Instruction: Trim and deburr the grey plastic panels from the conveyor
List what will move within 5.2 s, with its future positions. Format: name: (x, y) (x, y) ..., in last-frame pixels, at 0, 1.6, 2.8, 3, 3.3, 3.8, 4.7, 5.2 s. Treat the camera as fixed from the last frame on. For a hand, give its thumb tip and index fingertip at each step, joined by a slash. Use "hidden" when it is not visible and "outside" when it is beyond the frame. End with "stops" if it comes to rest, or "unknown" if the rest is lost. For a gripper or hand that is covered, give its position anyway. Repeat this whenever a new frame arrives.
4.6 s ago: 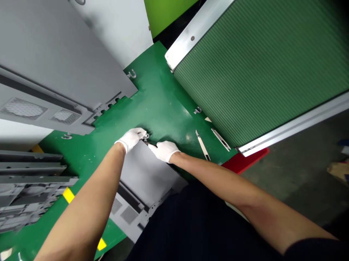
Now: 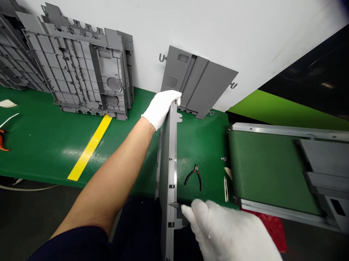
grey plastic panel: (168, 185) (171, 170) (171, 168) (171, 169) (171, 169) (170, 168) (173, 125) (171, 143)
silver utility knife: (181, 208) (183, 207) (182, 109) (182, 109) (181, 111) (193, 102) hidden hidden
left hand: (180, 94)/(178, 106) (184, 93)/(181, 106) (183, 84)/(180, 103) (183, 85)/(180, 103) (183, 85)/(180, 103) (180, 84)/(179, 102) (173, 188)/(167, 179) unknown
right hand: (188, 213)/(203, 229) (170, 222)/(193, 220) (181, 106)/(194, 116) (181, 106)/(194, 116) (180, 109)/(194, 119) (200, 100)/(197, 122) unknown

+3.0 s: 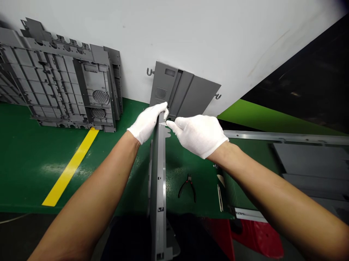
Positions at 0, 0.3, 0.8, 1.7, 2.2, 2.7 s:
grey plastic panel: (159, 190) (160, 191) (158, 189) (160, 143) (159, 162) (158, 183)
silver utility knife: (169, 125) (169, 127) (179, 120) hidden hidden (188, 179)
left hand: (168, 103)/(166, 120) (168, 103)/(167, 119) (166, 102)/(166, 119) (162, 213)/(154, 206) unknown
right hand: (167, 124)/(182, 131) (167, 127)/(182, 134) (185, 119)/(185, 138) unknown

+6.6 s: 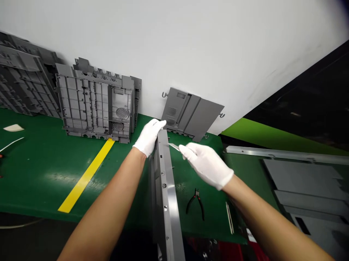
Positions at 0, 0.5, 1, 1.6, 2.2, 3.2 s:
grey plastic panel: (166, 199) (162, 194) (163, 194) (163, 195) (163, 195) (161, 193)
silver utility knife: (177, 148) (164, 133) (163, 134) (163, 134) (163, 136) (187, 131)
left hand: (167, 123)/(162, 130) (157, 116)/(158, 128) (158, 117)/(158, 129) (159, 117)/(159, 128) (159, 117)/(159, 128) (162, 124)/(159, 119)
right hand: (182, 146)/(191, 162) (163, 132)/(176, 141) (163, 133)/(177, 140) (163, 134)/(178, 142) (163, 136)/(178, 143) (192, 129)/(188, 146)

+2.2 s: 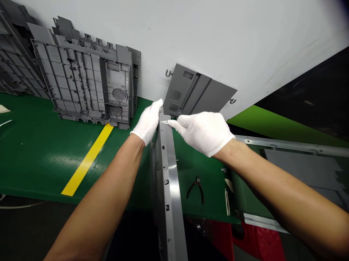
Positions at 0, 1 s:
silver utility knife: (168, 123) (200, 118)
left hand: (163, 100)/(162, 114) (167, 108)/(163, 102)
right hand: (169, 123)/(185, 131) (207, 115)/(200, 136)

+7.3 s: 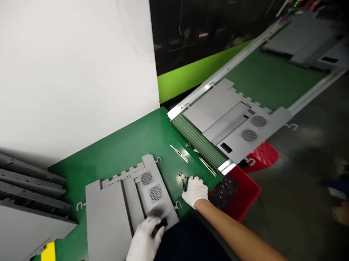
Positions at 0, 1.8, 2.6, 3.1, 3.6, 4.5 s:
grey plastic panel: (128, 214) (139, 205) (138, 205) (138, 204) (138, 202) (140, 212)
black-handled side cutters: (184, 181) (186, 212) (184, 209) (184, 208) (190, 209) (170, 184)
grey hook-shaped plastic sprue: (178, 206) (184, 202) (181, 194) (180, 194) (188, 186) hidden
left hand: (165, 229)/(165, 223) (190, 199)/(182, 200) (182, 197)/(178, 197) (180, 195)/(179, 196) (191, 187)/(189, 190) (159, 164)/(151, 167)
right hand: (187, 191)/(192, 179) (189, 219)/(190, 220) (188, 216)/(188, 217) (188, 215)/(188, 216) (189, 218)/(190, 223) (167, 185)/(170, 191)

